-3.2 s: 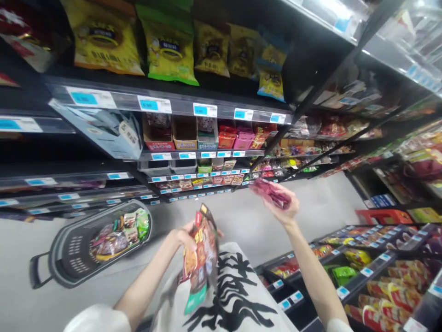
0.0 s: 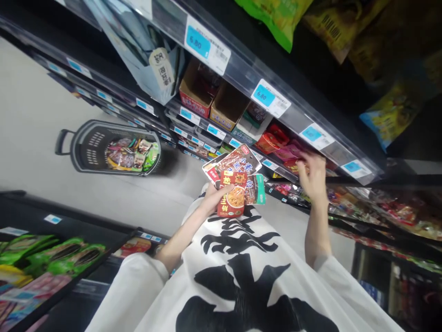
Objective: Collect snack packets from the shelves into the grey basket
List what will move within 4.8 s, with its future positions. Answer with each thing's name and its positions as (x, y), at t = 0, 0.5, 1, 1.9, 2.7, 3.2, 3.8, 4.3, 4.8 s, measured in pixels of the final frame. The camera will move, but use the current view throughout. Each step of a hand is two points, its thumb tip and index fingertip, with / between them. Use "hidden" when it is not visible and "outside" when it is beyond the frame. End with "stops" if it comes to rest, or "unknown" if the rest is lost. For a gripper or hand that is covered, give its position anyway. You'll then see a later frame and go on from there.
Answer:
red-orange snack packet: (232, 194) (241, 191) (245, 198) (267, 220) (307, 168) (302, 165) (312, 164) stops
brown snack packet with teal edge: (253, 189) (262, 187) (263, 196) (252, 206) (247, 205) (248, 205) (263, 196) (274, 206) (280, 222)
brown snack packet with red edge: (231, 165) (240, 162) (237, 167) (247, 181) (239, 179) (240, 178) (247, 172) (257, 185) (256, 204)
brown snack packet with yellow edge: hidden (215, 166) hidden hidden hidden hidden (224, 170) (239, 184) (241, 207)
left hand: (234, 185)/(230, 177) (242, 185)/(235, 174) (239, 195)/(233, 179) (243, 203)/(240, 188) (237, 202)/(232, 184) (238, 203)/(234, 185) (247, 194)/(241, 178) (257, 195)/(249, 185) (259, 219)/(249, 208)
right hand: (297, 161)/(295, 155) (249, 196)/(251, 187) (251, 202)/(252, 195) (270, 222)/(273, 212) (318, 173)/(317, 174) (305, 167)/(312, 163) (258, 208)/(255, 189) (266, 208)/(265, 199) (275, 223)/(271, 211)

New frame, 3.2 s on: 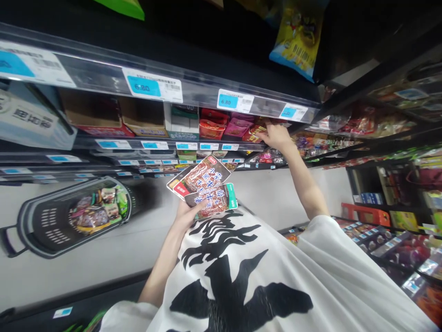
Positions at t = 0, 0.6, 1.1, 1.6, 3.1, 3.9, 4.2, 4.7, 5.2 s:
brown snack packet with teal edge: (215, 199) (224, 185) (236, 187) (247, 195) (183, 114) (180, 109) stops
brown snack packet with red edge: (200, 177) (203, 168) (220, 174) (231, 191) (101, 202) (104, 210) (111, 207) (81, 91) (71, 98)
white and green snack packet: hidden hidden hidden hidden (71, 198) (78, 201) (86, 215) (84, 217) (98, 217)
brown snack packet with yellow edge: hidden (177, 179) (201, 184) (217, 203) (62, 221) (57, 228) (73, 232) (73, 235) (75, 236)
left hand: (209, 201)/(200, 187) (213, 189)/(202, 176) (222, 184)/(214, 178) (239, 203)/(228, 198) (99, 221)/(99, 204) (99, 242)/(100, 206) (97, 239)/(110, 210) (95, 237)/(107, 213) (104, 237)/(113, 216)
right hand: (259, 133)/(264, 125) (228, 196)/(221, 179) (241, 189)/(239, 182) (256, 197)/(249, 189) (150, 109)/(163, 107) (104, 200)/(113, 185) (113, 192)/(118, 177) (97, 78)/(118, 84) (70, 80)/(87, 77)

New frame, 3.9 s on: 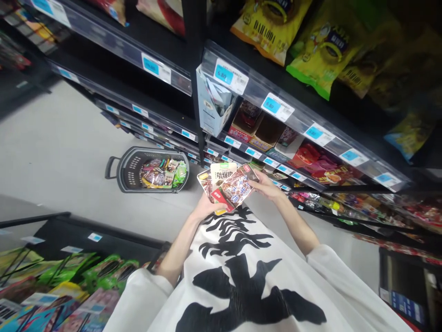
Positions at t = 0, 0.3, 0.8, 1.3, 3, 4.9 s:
brown snack packet with red edge: (236, 187) (242, 187) (255, 116) (246, 117) (254, 120) hidden
white and green snack packet: (222, 174) (218, 184) (217, 185) (221, 188) hidden hidden
brown snack packet with yellow edge: (207, 184) (208, 191) (208, 193) (206, 194) (236, 208) hidden
left hand: (227, 206)/(225, 182) (225, 203)/(224, 187) (224, 201)/(222, 188) (226, 204)/(222, 192) (247, 210)/(238, 204) (203, 200)/(207, 197)
right hand: (247, 183)/(243, 174) (253, 180)/(247, 170) (267, 113)/(266, 116) (251, 108)/(253, 107) (286, 180)/(284, 177) unknown

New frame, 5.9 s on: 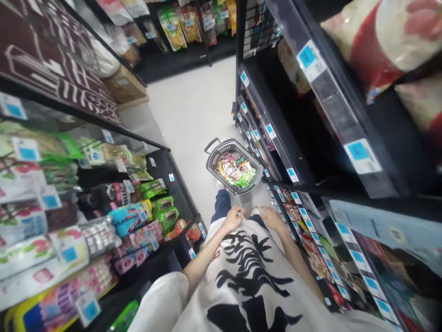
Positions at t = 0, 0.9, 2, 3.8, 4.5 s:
bunch of dark and yellow snack packets: hidden (232, 170) (240, 172) (243, 179) (240, 170)
maroon snack packet with yellow lettering: hidden hidden hidden (222, 161) (219, 182)
left hand: (242, 214)/(245, 212) (229, 171)/(224, 161) (239, 175)/(241, 171) (220, 158)/(218, 155) (223, 169)/(225, 172)
right hand: (259, 215)/(258, 209) (232, 176)/(233, 177) (239, 175)/(241, 175) (242, 178)/(245, 179) (248, 180)/(246, 178)

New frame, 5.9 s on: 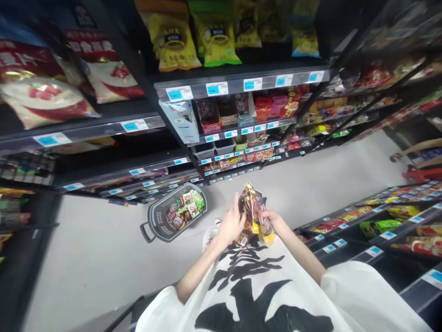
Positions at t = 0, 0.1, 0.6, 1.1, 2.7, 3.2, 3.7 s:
bunch of dark and yellow snack packets: (256, 212) (262, 213) (282, 213) (296, 208) hidden (312, 193) (310, 184)
maroon snack packet with yellow lettering: (242, 228) (247, 224) (271, 223) (287, 213) (271, 152) (266, 144) (263, 137)
left hand: (244, 213)/(240, 196) (250, 212)/(241, 196) (268, 220)/(265, 210) (286, 215)/(277, 213) (269, 152)/(269, 155) unknown
right hand: (260, 217)/(254, 210) (266, 216)/(260, 211) (286, 216)/(276, 207) (303, 212)/(297, 207) unknown

